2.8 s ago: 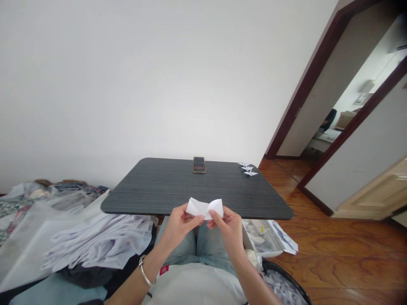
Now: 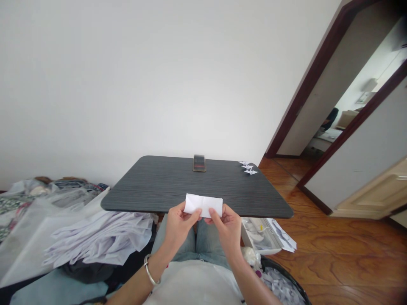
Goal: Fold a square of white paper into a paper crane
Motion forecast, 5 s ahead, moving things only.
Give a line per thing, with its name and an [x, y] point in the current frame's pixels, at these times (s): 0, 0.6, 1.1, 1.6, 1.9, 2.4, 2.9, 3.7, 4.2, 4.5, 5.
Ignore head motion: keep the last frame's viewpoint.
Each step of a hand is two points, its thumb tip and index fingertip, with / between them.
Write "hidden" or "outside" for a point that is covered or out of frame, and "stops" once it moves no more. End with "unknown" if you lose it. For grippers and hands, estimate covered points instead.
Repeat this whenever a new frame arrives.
white square origami paper: [203, 206] [203, 205] [203, 206] [203, 205] [202, 205] [201, 207] [201, 208] [201, 208] [200, 207] [199, 206] [194, 202]
left hand: [202, 210]/[200, 209] [203, 210]/[201, 210] [203, 210]/[201, 208] [202, 209]/[191, 189] [200, 207]/[192, 193] [200, 208]/[191, 187] [201, 209]/[195, 193] [200, 209]/[192, 193] [199, 207]/[190, 191] [198, 207]/[190, 190] [194, 202]/[185, 187]
right hand: [209, 208]/[213, 218] [210, 207]/[211, 215] [209, 208]/[212, 217] [207, 210]/[213, 208] [208, 210]/[218, 193] [208, 210]/[209, 207] [209, 209]/[208, 208] [200, 217]/[205, 206] [203, 216]/[210, 204] [208, 214]/[214, 201] [219, 209]/[219, 200]

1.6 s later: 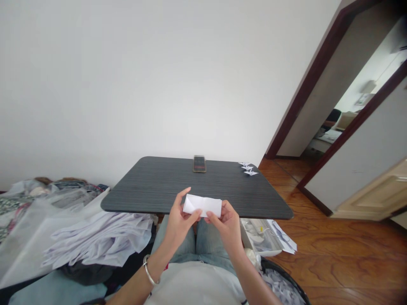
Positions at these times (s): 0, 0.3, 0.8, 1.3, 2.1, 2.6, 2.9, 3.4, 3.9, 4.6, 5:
white square origami paper: [203, 206] [202, 206] [201, 208] [201, 209] [201, 209] [200, 208] [199, 207] [194, 203] [202, 209] [205, 208] [209, 206]
left hand: [201, 210]/[191, 190] [199, 208]/[192, 194] [200, 209]/[191, 188] [201, 210]/[194, 194] [199, 210]/[191, 193] [199, 208]/[190, 191] [198, 208]/[190, 190] [194, 203]/[184, 188] [201, 210]/[193, 192] [202, 216]/[194, 193] [193, 211]/[185, 190]
right hand: [207, 211]/[213, 209] [208, 211]/[217, 194] [208, 210]/[209, 208] [209, 210]/[208, 209] [200, 218]/[205, 207] [203, 217]/[210, 205] [208, 215]/[213, 202] [218, 210]/[219, 201] [203, 214]/[202, 218] [206, 212]/[206, 219] [209, 210]/[209, 217]

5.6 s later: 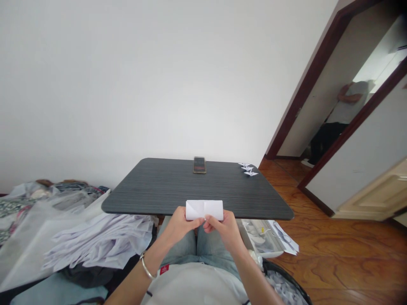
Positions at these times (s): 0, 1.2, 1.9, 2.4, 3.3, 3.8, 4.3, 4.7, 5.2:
left hand: [205, 219]/[204, 222] [199, 214]/[197, 207] [204, 217]/[200, 213] [203, 211]/[199, 215] [201, 210]/[195, 218] [198, 207]/[192, 215] [198, 209]/[193, 213] [201, 216]/[196, 199] [197, 207]/[196, 210]

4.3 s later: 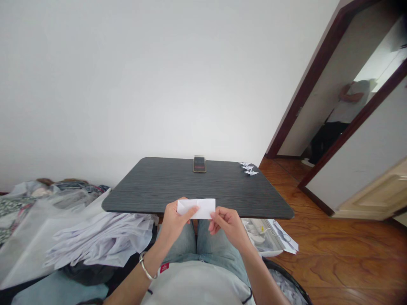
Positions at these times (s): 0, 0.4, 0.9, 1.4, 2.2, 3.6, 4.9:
left hand: [199, 207]/[193, 211] [202, 215]/[197, 198] [198, 206]/[196, 208] [183, 194]/[194, 202] [202, 213]/[199, 211] [186, 204]/[187, 204] [190, 206]/[190, 205]
right hand: [211, 212]/[213, 224] [210, 211]/[211, 222] [210, 211]/[208, 221] [213, 207]/[209, 220] [214, 205]/[210, 216] [222, 201]/[215, 202] [211, 214]/[210, 211]

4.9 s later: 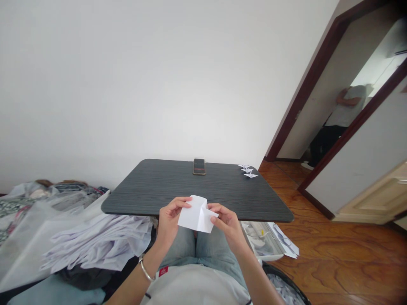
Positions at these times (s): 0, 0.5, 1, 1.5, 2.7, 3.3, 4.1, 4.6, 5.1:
left hand: [190, 209]/[190, 208] [189, 208]/[197, 211] [199, 215]/[197, 215] [198, 212]/[197, 219] [200, 214]/[197, 223] [198, 212]/[194, 224] [198, 209]/[195, 222] [193, 206]/[191, 213] [193, 205]/[190, 206]
right hand: [211, 217]/[209, 214] [211, 214]/[212, 220] [207, 216]/[206, 218] [211, 213]/[211, 208] [206, 215]/[208, 225] [205, 213]/[208, 223] [208, 211]/[213, 226] [210, 212]/[205, 228] [199, 221]/[209, 225]

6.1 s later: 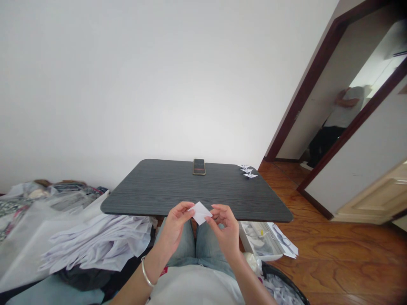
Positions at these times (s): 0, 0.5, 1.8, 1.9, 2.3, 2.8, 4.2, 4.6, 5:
white square origami paper: [200, 213] [203, 212] [198, 220] [197, 219] [198, 221] [201, 221] [200, 219] [200, 215] [199, 214]
left hand: [196, 211]/[194, 208] [196, 212]/[197, 209] [201, 218]/[201, 222] [200, 217]/[200, 221] [200, 216]/[203, 218] [199, 216]/[203, 219] [197, 214]/[192, 212] [197, 210]/[195, 218] [198, 210]/[195, 217]
right hand: [208, 217]/[212, 209] [210, 216]/[214, 210] [205, 218]/[209, 221] [205, 219]/[207, 220] [204, 218]/[207, 220] [208, 216]/[209, 217] [206, 215]/[207, 222] stops

